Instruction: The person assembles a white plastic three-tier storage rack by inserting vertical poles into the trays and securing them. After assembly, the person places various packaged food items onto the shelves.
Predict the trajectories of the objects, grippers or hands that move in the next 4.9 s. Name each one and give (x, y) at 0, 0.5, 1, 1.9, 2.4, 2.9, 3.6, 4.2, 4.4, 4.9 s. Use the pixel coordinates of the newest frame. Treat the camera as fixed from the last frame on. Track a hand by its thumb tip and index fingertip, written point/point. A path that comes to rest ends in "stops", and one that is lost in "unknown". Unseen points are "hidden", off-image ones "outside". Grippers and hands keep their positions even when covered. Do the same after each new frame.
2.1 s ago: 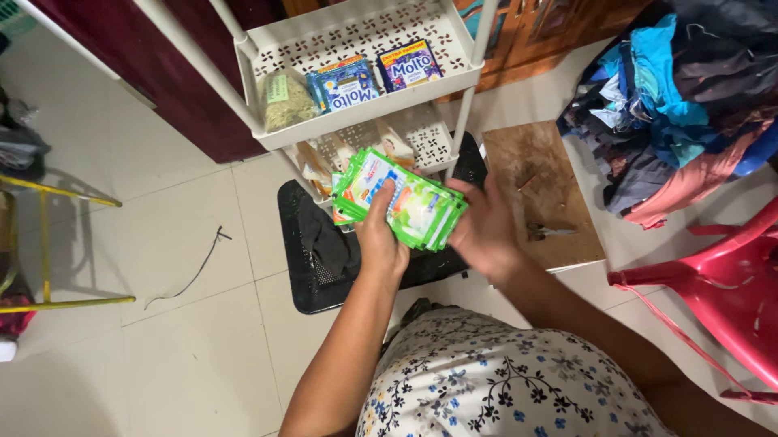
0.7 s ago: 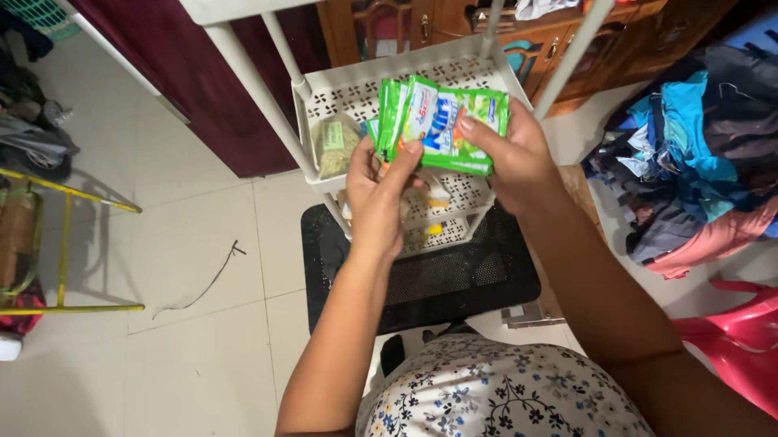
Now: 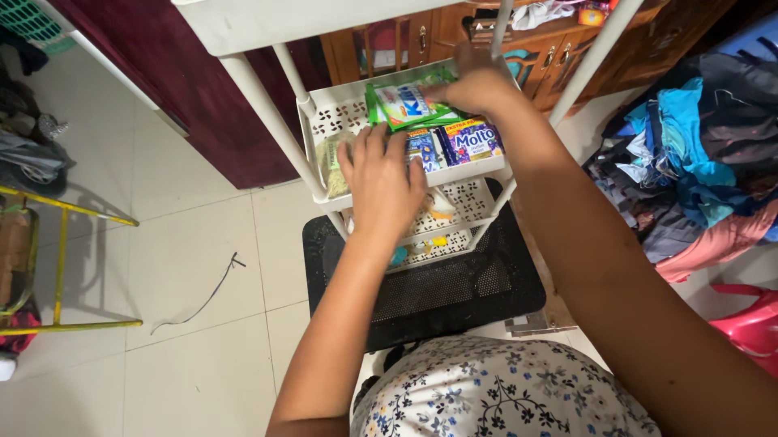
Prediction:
stack of green detergent sachets: (413, 102) (398, 96) (414, 92) (412, 87) stops
black-handled scissors: (568, 272) (568, 272) (568, 272) (568, 272) (568, 272) (568, 272) (568, 272) (554, 255) (542, 236) (531, 219)
left hand: (415, 161)/(399, 131) (418, 160)/(405, 141) (393, 129)/(376, 102) (504, 213)/(497, 210) (535, 255)/(530, 252) (584, 282)/(578, 279) (551, 290)/(544, 290) (544, 257)/(542, 258) (530, 239)/(536, 240) (516, 219)/(523, 223)
right hand: (425, 95)/(451, 53) (407, 115)/(401, 84) (437, 110)/(448, 70) (553, 182)/(542, 171) (593, 223)/(584, 212) (658, 247)/(654, 240) (595, 268)/(591, 266) (565, 261)/(565, 253) (550, 245)/(549, 242) (548, 224)/(547, 218)

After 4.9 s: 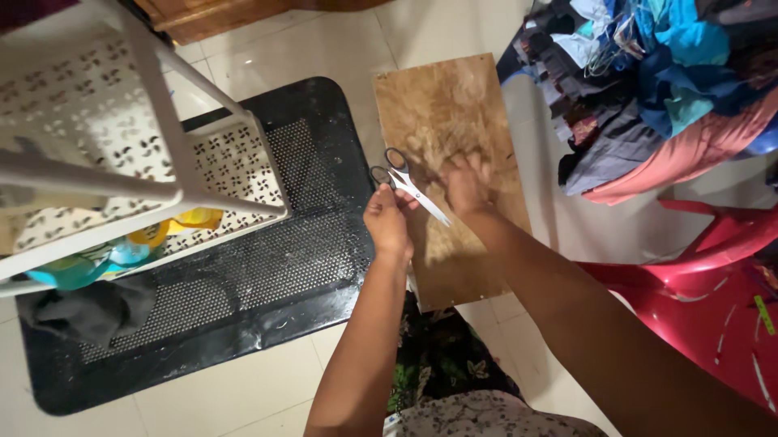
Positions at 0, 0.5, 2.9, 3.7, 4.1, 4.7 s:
black-handled scissors: (406, 187) (388, 252) hidden hidden hidden hidden
left hand: (385, 186)/(396, 191) (353, 254)/(371, 255) unknown
right hand: (445, 180)/(443, 172) (416, 255)/(406, 241) unknown

